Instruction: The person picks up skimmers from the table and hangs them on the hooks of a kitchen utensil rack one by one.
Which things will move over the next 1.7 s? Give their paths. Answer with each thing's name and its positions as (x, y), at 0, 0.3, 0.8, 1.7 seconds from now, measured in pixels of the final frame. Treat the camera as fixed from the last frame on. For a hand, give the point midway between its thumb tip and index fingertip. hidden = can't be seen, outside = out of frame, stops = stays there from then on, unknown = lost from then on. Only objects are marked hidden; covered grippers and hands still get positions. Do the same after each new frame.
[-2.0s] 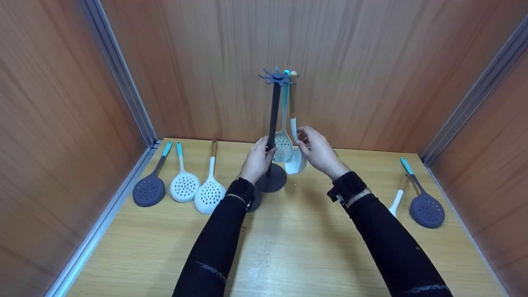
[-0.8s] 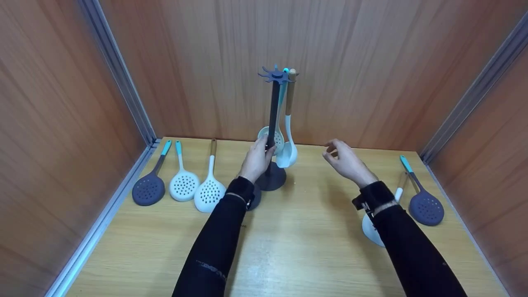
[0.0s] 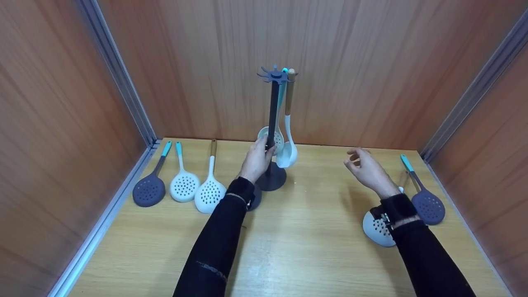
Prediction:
right hand: (342, 157) (349, 161) (355, 166) (372, 177)

